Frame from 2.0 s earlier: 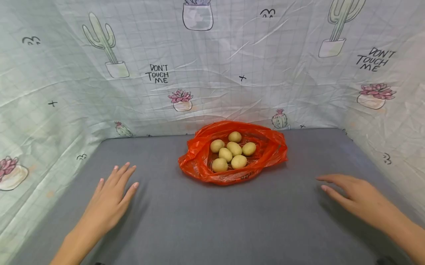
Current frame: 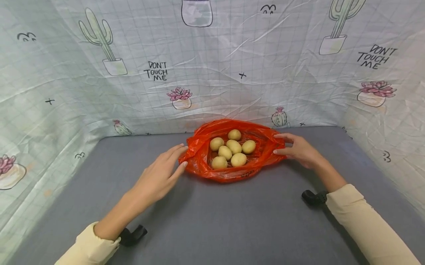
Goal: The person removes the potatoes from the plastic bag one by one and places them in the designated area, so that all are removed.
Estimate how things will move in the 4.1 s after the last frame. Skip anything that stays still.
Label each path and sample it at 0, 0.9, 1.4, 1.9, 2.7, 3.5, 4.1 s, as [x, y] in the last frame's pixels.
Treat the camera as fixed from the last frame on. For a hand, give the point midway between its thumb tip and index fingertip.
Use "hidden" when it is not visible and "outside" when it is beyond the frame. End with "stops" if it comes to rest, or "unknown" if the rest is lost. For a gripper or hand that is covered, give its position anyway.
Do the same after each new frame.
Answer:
left hand: [187, 157] [200, 153] [210, 152] [214, 143] [219, 143] stops
right hand: [273, 145] [274, 153] stops

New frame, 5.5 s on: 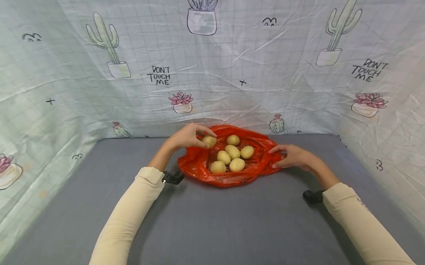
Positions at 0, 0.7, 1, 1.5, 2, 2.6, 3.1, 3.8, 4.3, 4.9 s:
small yellow potato: [209, 141] [206, 140] [204, 141] [198, 142] [190, 139] [188, 140] [183, 139] [171, 143] [158, 146] [152, 148]
left hand: [211, 143] [209, 142] [206, 143] [199, 143] [192, 141] [190, 141] [185, 140] [173, 143] [160, 147] [154, 148]
right hand: [270, 161] [270, 161] [270, 161] [270, 161] [270, 160] [269, 160] [270, 160] [271, 158] [274, 155] [277, 153]

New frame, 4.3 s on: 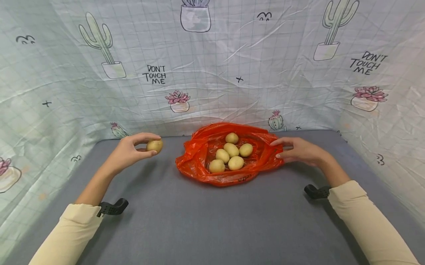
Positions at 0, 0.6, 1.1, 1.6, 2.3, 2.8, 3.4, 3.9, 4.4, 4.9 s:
small yellow potato: [155, 146] [149, 148] [146, 150] [142, 153] [139, 155] [139, 156] [135, 157] [136, 152] [140, 150] [141, 150]
left hand: [157, 147] [151, 148] [148, 151] [145, 152] [142, 155] [142, 156] [138, 156] [139, 152] [141, 151] [143, 150]

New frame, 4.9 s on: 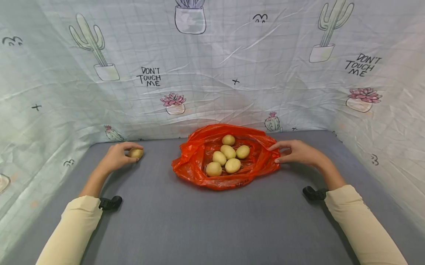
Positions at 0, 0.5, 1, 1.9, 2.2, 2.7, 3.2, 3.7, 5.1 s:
left hand: [138, 153] [138, 154] [141, 153] [168, 147] [187, 153] [205, 164] [214, 164] [215, 164] [209, 173]

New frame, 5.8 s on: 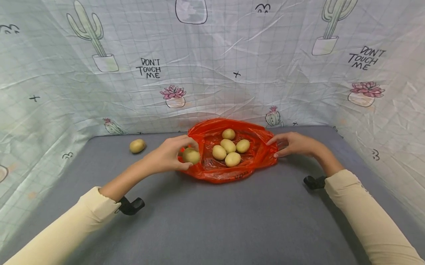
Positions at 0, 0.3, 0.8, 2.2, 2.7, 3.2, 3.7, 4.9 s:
small yellow potato: [191, 156] [186, 156] [185, 155] [172, 149] [160, 148] [153, 148] [149, 146] [143, 139]
left hand: [192, 158] [187, 158] [186, 158] [176, 151] [165, 149] [157, 149] [152, 145] [148, 139]

